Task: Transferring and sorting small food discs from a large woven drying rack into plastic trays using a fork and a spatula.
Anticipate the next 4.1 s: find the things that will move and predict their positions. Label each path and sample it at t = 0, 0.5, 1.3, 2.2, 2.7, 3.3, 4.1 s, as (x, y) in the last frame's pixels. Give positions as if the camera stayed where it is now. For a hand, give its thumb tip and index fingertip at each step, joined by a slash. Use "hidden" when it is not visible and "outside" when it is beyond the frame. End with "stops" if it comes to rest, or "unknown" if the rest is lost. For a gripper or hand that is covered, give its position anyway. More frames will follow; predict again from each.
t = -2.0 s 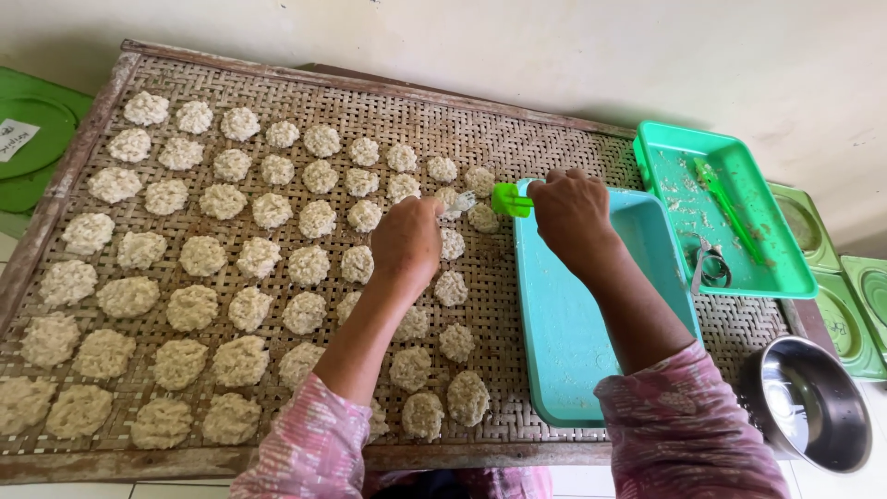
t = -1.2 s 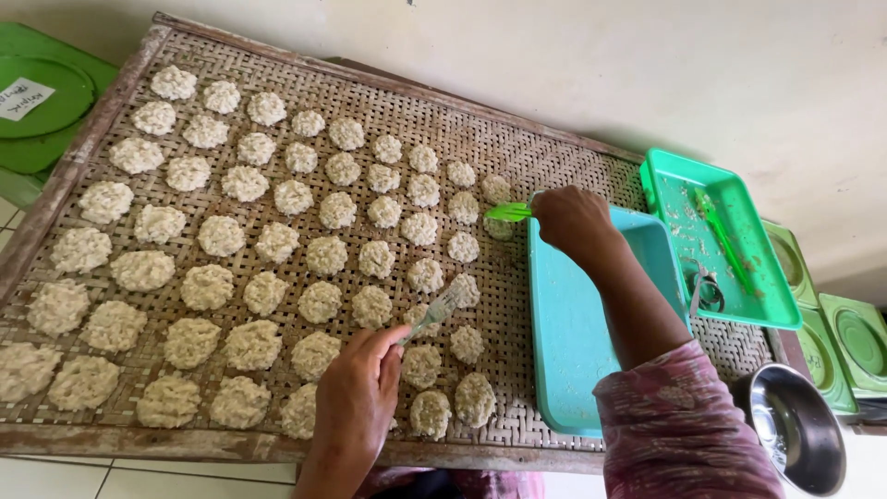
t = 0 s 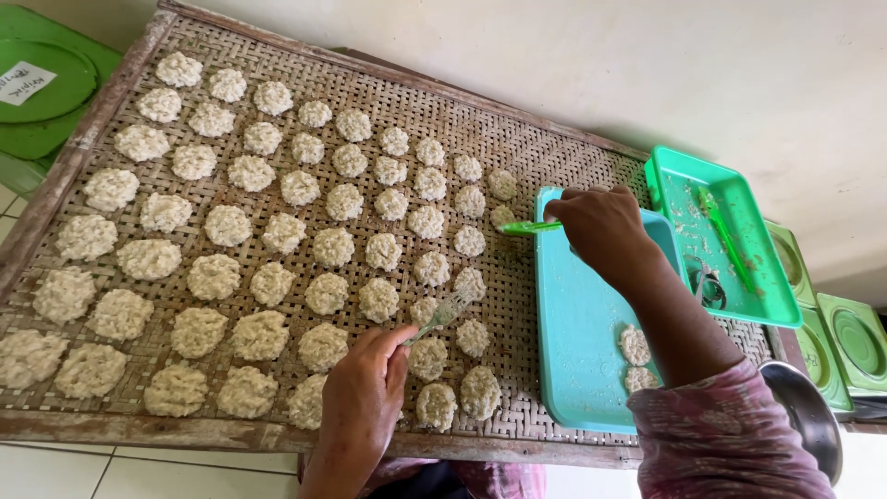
metal fork: (431, 323) (432, 324) (428, 328) (435, 331) (445, 336) (522, 388) (573, 390)
green plastic spatula: (538, 226) (537, 215) (538, 190) (541, 196) (551, 207) (745, 381) (689, 355)
left hand: (404, 355)/(409, 329) (404, 358)/(409, 332) (400, 360)/(405, 334) (408, 361)/(414, 336) (413, 369)/(420, 342) (489, 412)/(503, 389) (543, 407)/(547, 388)
right hand: (577, 215)/(556, 217) (562, 201)/(553, 207) (561, 186)/(558, 180) (563, 193)/(558, 192) (591, 201)/(571, 200) (774, 426)/(775, 388) (722, 379)/(705, 358)

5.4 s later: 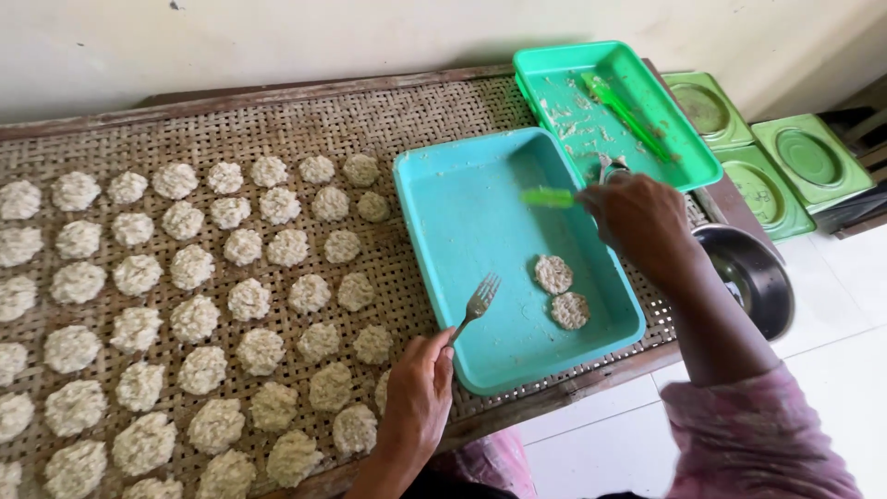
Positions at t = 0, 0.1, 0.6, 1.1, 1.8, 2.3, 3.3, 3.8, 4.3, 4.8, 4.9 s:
metal fork: (466, 322) (467, 318) (470, 314) (470, 316) (475, 317) (476, 323) (478, 329) (480, 332) (481, 331) (445, 318) (440, 322)
green plastic spatula: (572, 198) (580, 221) (543, 179) (574, 192) (552, 172) (556, 164) (490, 178) (475, 189) (474, 228) (522, 225) (541, 195)
left hand: (450, 353)/(453, 333) (453, 349)/(453, 331) (457, 343)/(457, 326) (454, 345)/(454, 328) (457, 347)/(455, 331) (457, 351)/(453, 333) (455, 357)/(457, 339) (457, 357)/(457, 343) (459, 358)/(459, 342) (426, 351)/(423, 337) (420, 352)/(416, 340)
right hand: (598, 203)/(582, 197) (602, 225)/(589, 220) (562, 179)/(549, 176) (597, 189)/(589, 193) (569, 178)/(559, 169) (585, 175)/(564, 163) (514, 188)/(496, 173) (501, 200)/(474, 180) (500, 223)/(477, 219) (559, 242)/(530, 218) (567, 216)/(548, 187)

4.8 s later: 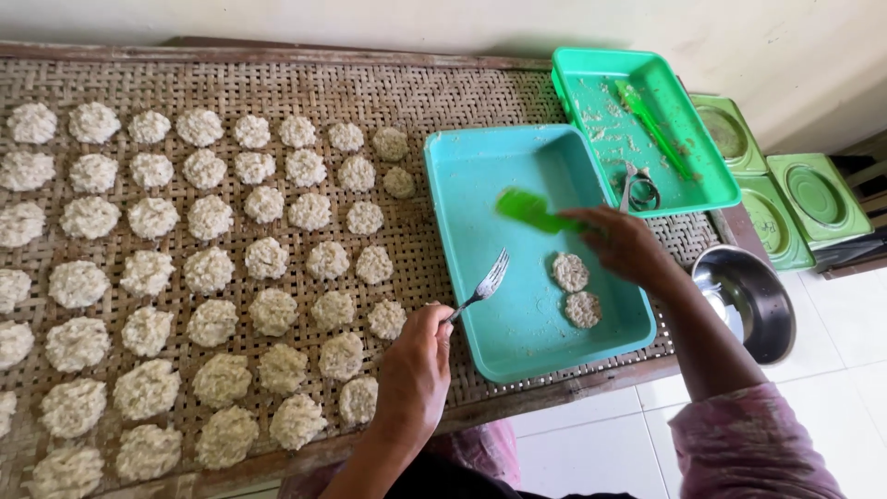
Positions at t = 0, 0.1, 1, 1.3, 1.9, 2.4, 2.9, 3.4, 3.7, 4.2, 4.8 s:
metal fork: (470, 301) (465, 304) (465, 279) (480, 289) (574, 270) (566, 270) (554, 275) (550, 280) (532, 284) (521, 292) (520, 291)
green plastic spatula: (553, 220) (574, 193) (588, 268) (662, 279) (649, 292) (656, 285) (640, 279) (647, 275) (639, 273) (633, 274) (628, 265)
left hand: (447, 331)/(446, 317) (442, 331)/(439, 319) (443, 303)/(449, 278) (453, 310)/(460, 287) (550, 289)/(561, 266) (544, 287)/(554, 270) (529, 295)/(539, 275) (525, 301)/(534, 278) (507, 304)/(516, 281) (501, 309)/(510, 289) (499, 310)/(508, 290)
right hand: (588, 241)/(563, 214) (597, 217)/(583, 186) (629, 285)/(602, 264) (694, 306)/(676, 277) (683, 319)/(663, 282) (693, 310)/(671, 276) (671, 301)/(653, 276) (676, 296)/(660, 278) (669, 292)/(650, 277) (672, 289)/(643, 271) (665, 285)/(641, 266)

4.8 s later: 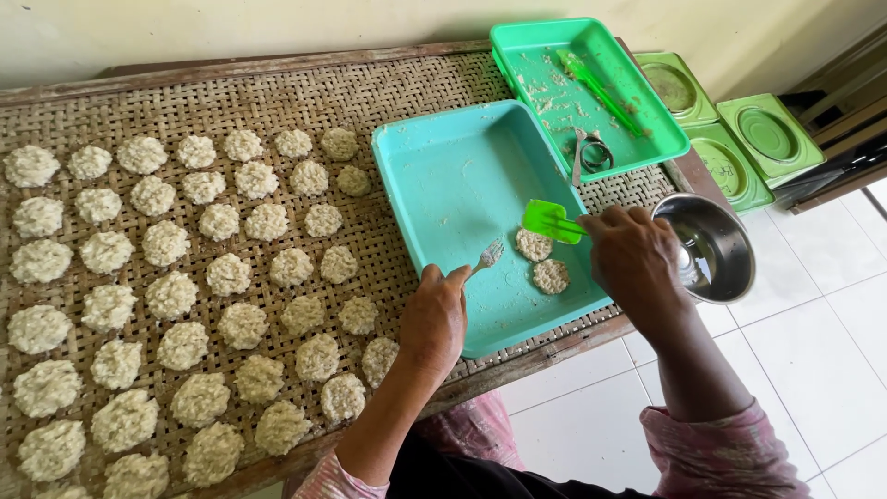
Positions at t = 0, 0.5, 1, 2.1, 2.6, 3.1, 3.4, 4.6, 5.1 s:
green plastic spatula: (571, 227) (574, 223) (573, 219) (569, 247) (564, 250) (579, 239) (607, 243) (575, 237) (585, 228)
right hand: (607, 241)/(584, 226) (606, 243)/(588, 228) (611, 235)/(598, 229) (622, 249)/(588, 239) (609, 244)/(580, 244) (633, 234)/(604, 231) (632, 251)/(632, 242) (611, 246)/(593, 231) (617, 239)/(605, 223)

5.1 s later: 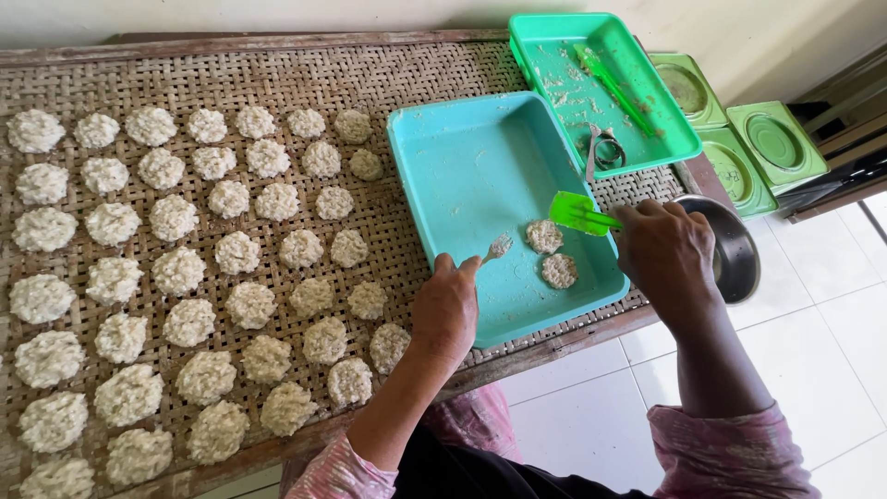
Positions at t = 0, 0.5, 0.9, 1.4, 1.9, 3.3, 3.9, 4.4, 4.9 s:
green plastic spatula: (597, 219) (596, 228) (591, 225) (577, 223) (585, 231) (610, 230) (598, 241) (596, 225) (611, 232)
right hand: (630, 230)/(618, 214) (629, 239)/(616, 225) (628, 235)/(613, 223) (613, 235)/(594, 220) (619, 245)/(600, 227) (648, 245)/(635, 224) (633, 247)/(619, 236) (632, 236)/(619, 226) (649, 243)/(637, 234)

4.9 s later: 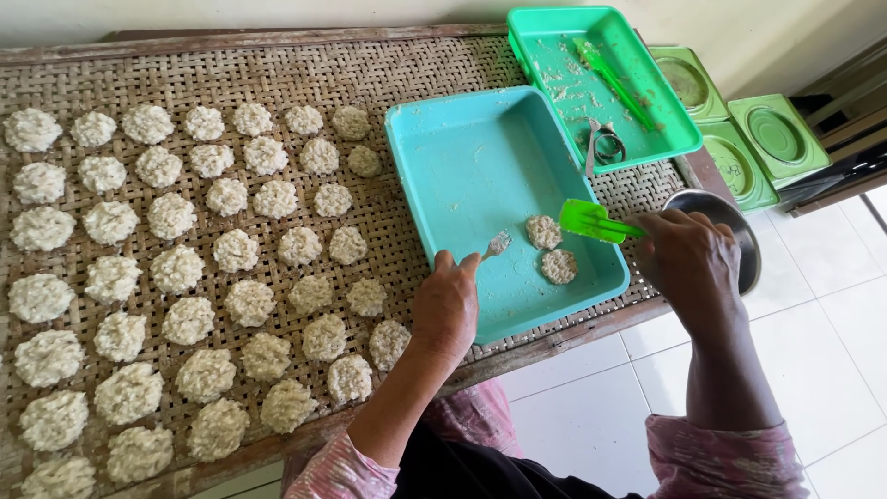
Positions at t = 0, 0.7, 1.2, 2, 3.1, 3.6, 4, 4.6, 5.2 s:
metal fork: (485, 255) (484, 254) (484, 255) (485, 255) (298, 226) (332, 215) (336, 213) (338, 213) (325, 219)
green plastic spatula: (611, 226) (618, 229) (613, 237) (560, 233) (397, 164) (384, 161) (377, 170) (371, 167) (358, 138)
small pale food disc: (543, 231) (543, 231) (543, 231) (516, 223) (356, 195) (344, 187) (347, 189) (346, 191) (343, 196)
left hand: (461, 289)/(469, 253) (458, 292)/(470, 256) (458, 291)/(470, 254) (464, 285)/(471, 259) (277, 252)/(285, 221) (312, 244)/(324, 215) (315, 242)/(326, 214) (318, 248)/(330, 218) (305, 245)/(323, 222)
right hand: (649, 236)/(637, 227) (658, 239)/(643, 228) (640, 243)/(637, 228) (586, 234)/(578, 231) (418, 150)/(398, 148) (405, 136)/(381, 141) (404, 144)/(391, 148) (403, 141)/(388, 134) (401, 120)/(374, 115)

